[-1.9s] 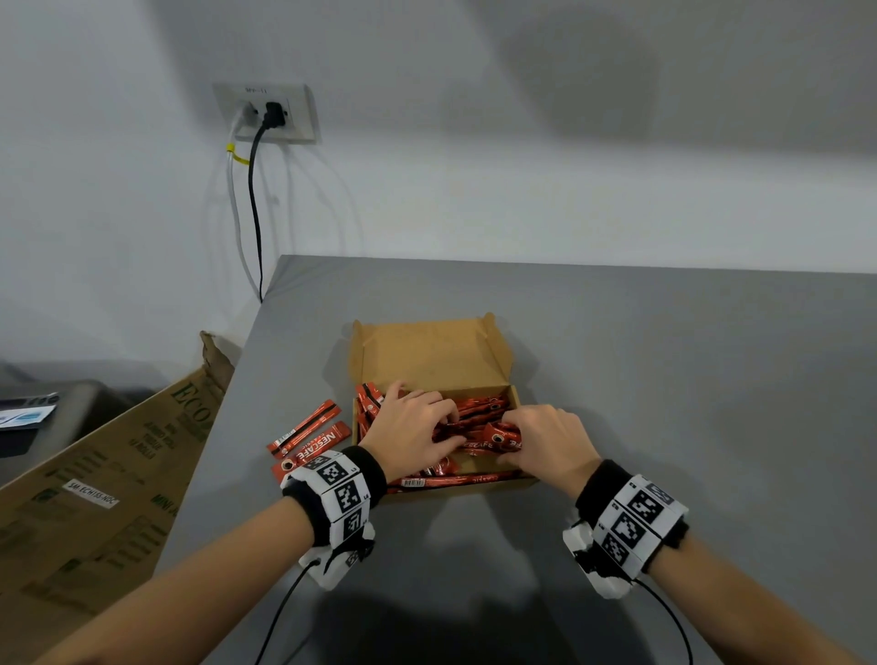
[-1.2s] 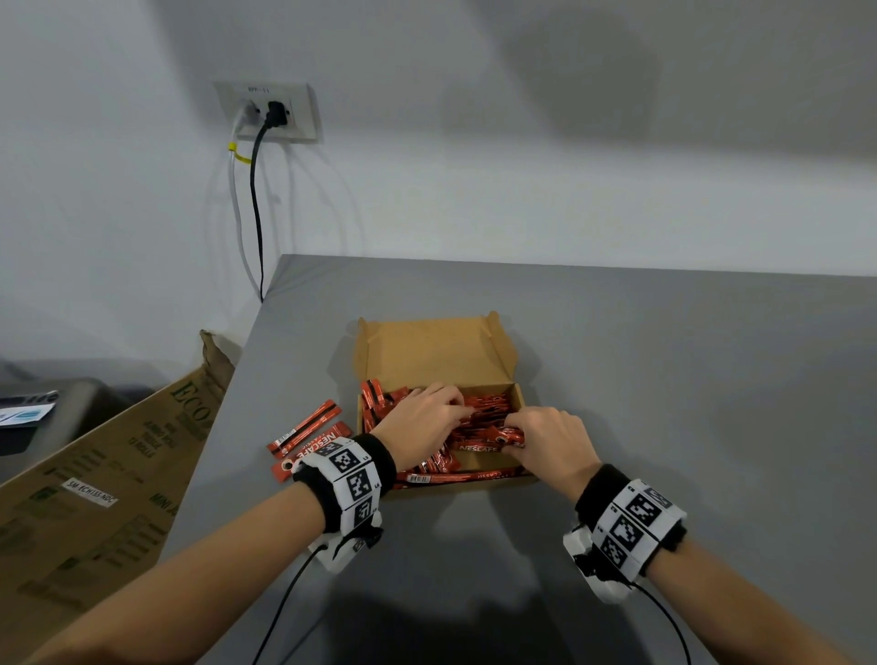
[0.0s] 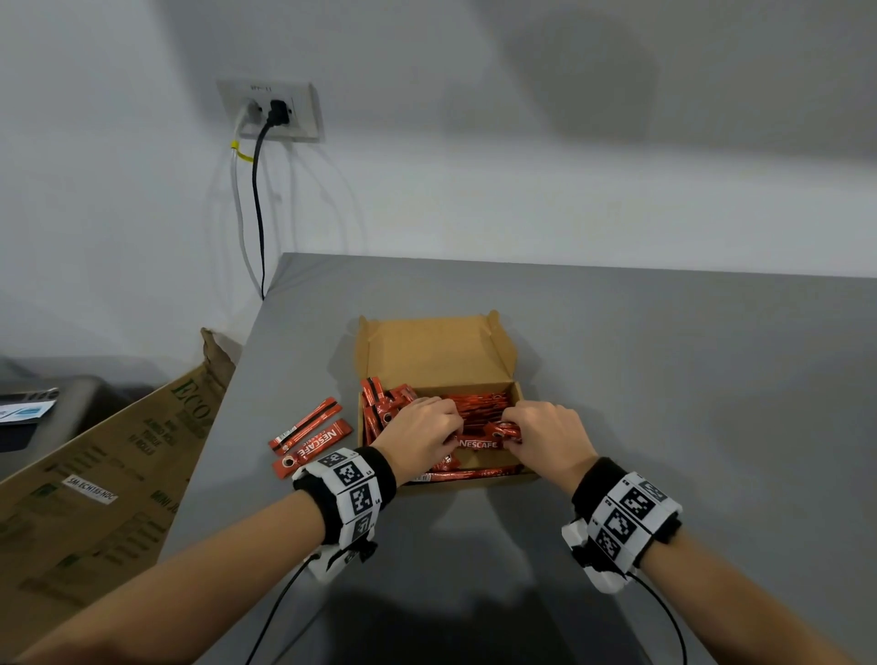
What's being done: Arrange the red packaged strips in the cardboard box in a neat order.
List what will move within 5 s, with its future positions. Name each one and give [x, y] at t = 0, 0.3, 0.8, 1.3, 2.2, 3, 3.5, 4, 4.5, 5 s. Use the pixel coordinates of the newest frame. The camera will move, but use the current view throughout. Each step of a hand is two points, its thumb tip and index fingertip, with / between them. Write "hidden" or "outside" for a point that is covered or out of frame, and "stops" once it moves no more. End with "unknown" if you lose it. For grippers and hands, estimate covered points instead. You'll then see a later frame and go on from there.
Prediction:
red Nescafe stick: hidden [487, 435] [504, 401] [459, 402] [501, 386] [444, 372] [454, 391] [408, 381] [459, 378] [466, 396]
red Nescafe stick: hidden hidden hidden [464, 441] [424, 634] [424, 634] [411, 603] [457, 403] [460, 401] [468, 404]
left hand: [457, 435]/[455, 433] [454, 439]/[452, 435] [492, 405]/[492, 359] [474, 398]/[477, 355] [436, 378]/[450, 379] [419, 369]/[424, 362] [430, 385]/[431, 380] [421, 379]/[427, 383] [423, 381]/[441, 380] [435, 380]/[438, 380]
right hand: [501, 433]/[498, 420] [495, 442]/[497, 424] [501, 427]/[510, 395] [461, 422]/[462, 429] [473, 397]/[506, 368] [437, 551]/[451, 540] [441, 592]/[439, 577] [487, 409]/[472, 406] [491, 388]/[493, 360] [509, 376]/[505, 375]

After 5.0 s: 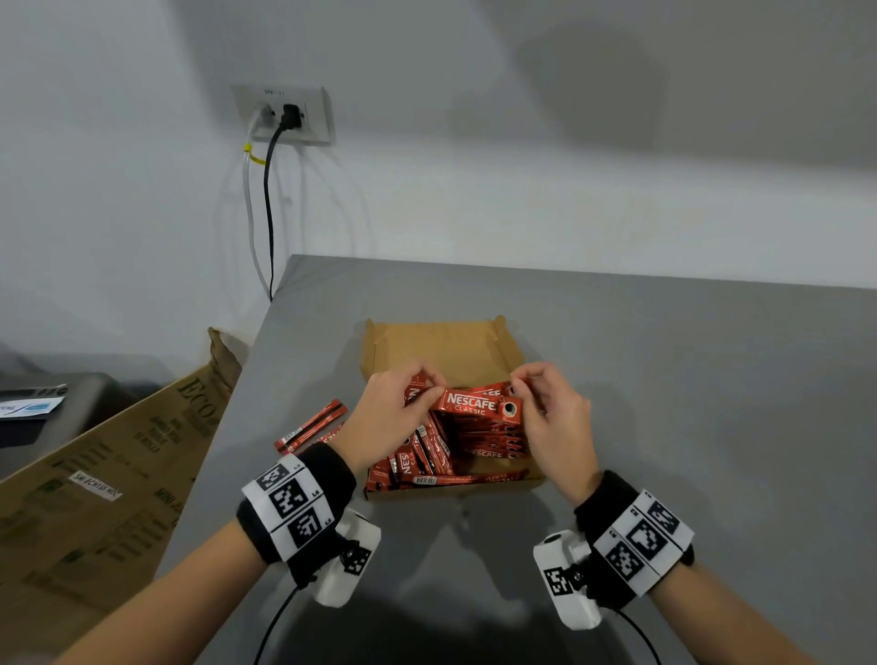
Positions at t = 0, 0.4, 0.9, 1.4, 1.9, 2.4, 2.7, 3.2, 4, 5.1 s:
red Nescafe stick: [473, 402] [468, 396] [444, 368] [392, 350] [445, 387] [472, 416] [478, 428] [475, 455] stops
red Nescafe stick: [476, 410] [479, 400] [457, 391] [458, 392] [454, 401] [479, 425] [482, 433] [478, 459] [476, 467] [475, 467]
left hand: [442, 385]/[445, 385] [438, 379]/[438, 377] [448, 360]/[453, 378] [397, 342]/[395, 334] [426, 368]/[453, 375] [472, 402]/[479, 391] [483, 430]/[483, 418] [468, 459]/[471, 434] [469, 462]/[469, 445] [463, 465]/[472, 440]
right hand: [516, 382]/[512, 381] [524, 368]/[493, 380] [482, 375]/[489, 362] [478, 405]/[471, 393] [476, 397]/[475, 401] [482, 430]/[476, 413] [491, 438]/[489, 424] [495, 449]/[488, 437] [480, 461]/[474, 441] [491, 448]/[480, 443]

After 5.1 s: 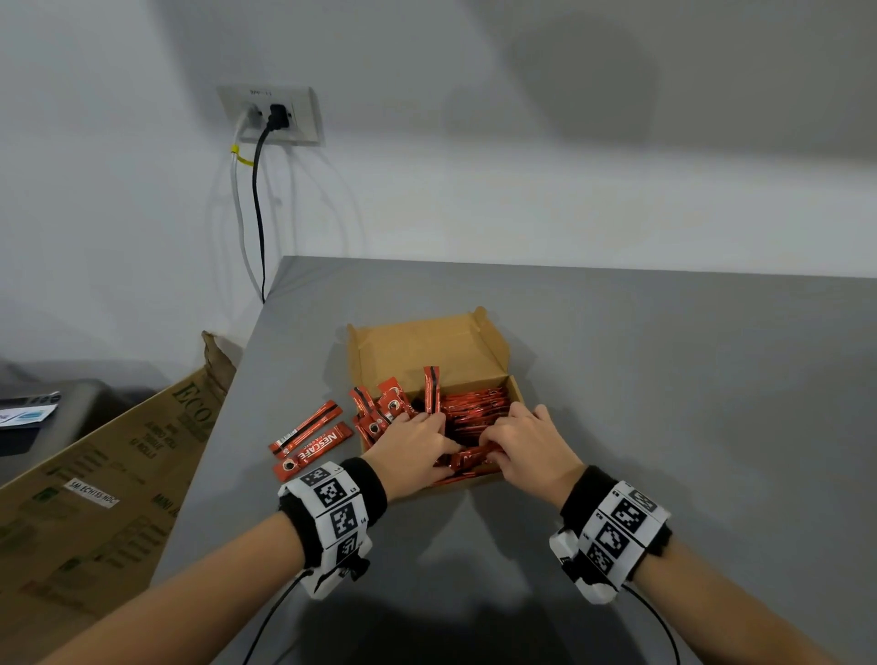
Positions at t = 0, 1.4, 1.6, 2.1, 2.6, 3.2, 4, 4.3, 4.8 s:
red Nescafe stick: hidden [493, 464] [493, 464] [493, 464] [484, 460] [504, 424] [488, 450] stops
left hand: [458, 462]/[468, 437] [457, 436]/[458, 434] [457, 440]/[455, 431] [472, 438]/[456, 434] [467, 438]/[457, 431] [469, 437]/[456, 432] [478, 454]/[457, 443] [474, 453]/[457, 444] [472, 447]/[461, 441]
right hand: [486, 444]/[476, 440] [509, 448]/[507, 426] [505, 443]/[503, 424] [509, 438]/[507, 418] [487, 444]/[495, 441] [506, 423]/[497, 409] [509, 447]/[514, 443] [519, 446]/[517, 432] [526, 439]/[519, 438]

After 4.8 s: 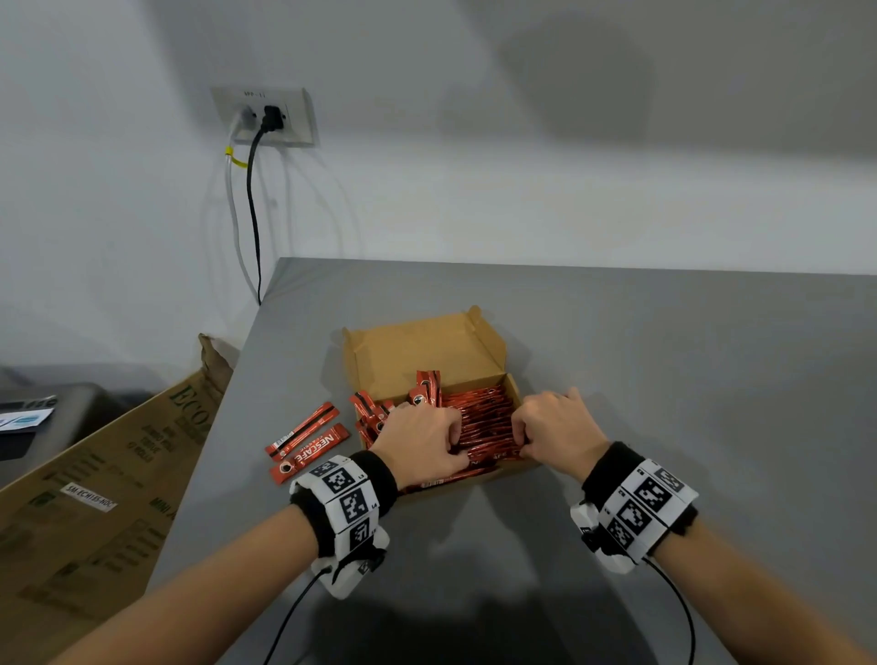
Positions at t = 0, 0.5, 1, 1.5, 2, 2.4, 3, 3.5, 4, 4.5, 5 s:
red Nescafe stick with black stripe: [302, 429] [302, 429] [302, 429] [302, 429] [302, 429] [302, 429] [302, 429] [302, 429] [324, 414] [318, 322] [438, 377]
red Nescafe stick: [310, 452] [310, 452] [310, 452] [310, 452] [310, 452] [310, 452] [310, 452] [322, 435] [331, 422] [321, 327] [440, 377]
red Nescafe stick: hidden [461, 475] [441, 480] [470, 390] [468, 415] [481, 438] [490, 455] hidden hidden hidden hidden
left hand: [469, 447]/[458, 442] [422, 378]/[445, 377] [415, 407]/[436, 406] [463, 390]/[467, 382] [442, 404]/[453, 397] [465, 440]/[468, 432] [470, 461]/[471, 456] [413, 392]/[416, 390] [335, 426]/[324, 399] [330, 333]/[332, 324] [457, 378]/[453, 362]
right hand: [523, 439]/[516, 438] [494, 440]/[495, 436] [447, 484]/[444, 472] [474, 411]/[473, 419] [489, 412]/[477, 412] [497, 431]/[494, 424] [520, 441]/[510, 446] [510, 443]/[508, 435] [517, 440]/[514, 431] [481, 416]/[484, 409] [455, 408]/[463, 427]

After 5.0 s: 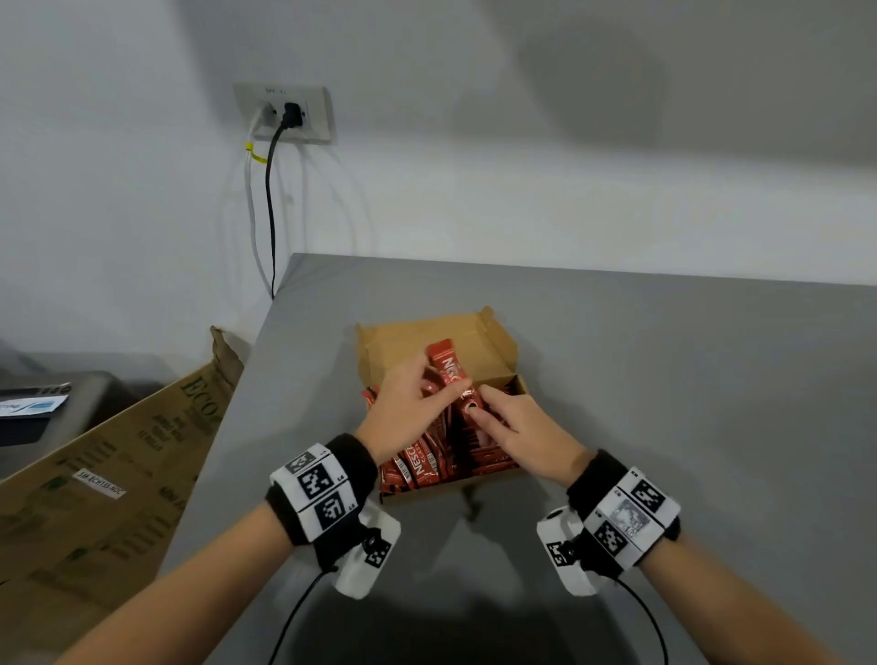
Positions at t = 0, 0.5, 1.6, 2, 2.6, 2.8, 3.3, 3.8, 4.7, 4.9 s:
red Nescafe stick with black stripe: [451, 374] [513, 379] [479, 403] [474, 389] [487, 419] [503, 436] [521, 406] [515, 426] hidden hidden
red Nescafe stick: [454, 374] [436, 367] [481, 388] [472, 387] [485, 417] [497, 443] hidden hidden hidden hidden
left hand: [469, 376]/[465, 360] [416, 366]/[429, 351] [458, 392]/[466, 394] [479, 397]/[484, 383] [486, 420]/[478, 417] [491, 442]/[492, 438] [484, 453]/[487, 459] [472, 441]/[470, 446] [475, 463]/[478, 471] [476, 460]/[478, 469]
right hand: [466, 407]/[473, 426] [508, 384]/[522, 402] [501, 388]/[503, 377] [491, 391]/[484, 340] [490, 430]/[490, 416] [504, 445]/[502, 431] [535, 411]/[523, 408] [532, 438]/[532, 429] [516, 457]/[509, 458] [515, 456]/[508, 457]

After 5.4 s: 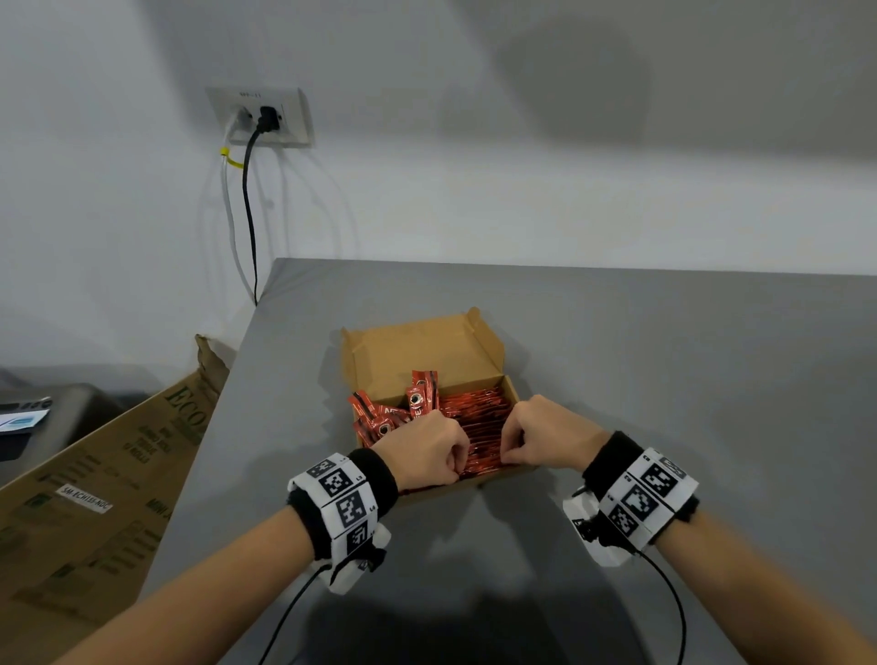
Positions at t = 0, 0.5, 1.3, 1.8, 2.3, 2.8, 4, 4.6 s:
red Nescafe stick: hidden [427, 397] [427, 397] [430, 413] [419, 394] [457, 389] [480, 361] [488, 397]
left hand: [456, 466]/[459, 470] [373, 391]/[360, 364] [404, 427]/[400, 394] [426, 394]/[454, 383] [414, 370]/[428, 369] [446, 382]/[450, 379] [468, 378]/[458, 381] [454, 466]/[454, 449]
right hand: [503, 454]/[502, 460] [514, 427]/[512, 402] [433, 465]/[425, 461] [489, 405]/[479, 391] [476, 400]/[464, 391] [477, 398]/[471, 392] [468, 384]/[467, 380] [491, 404]/[488, 395]

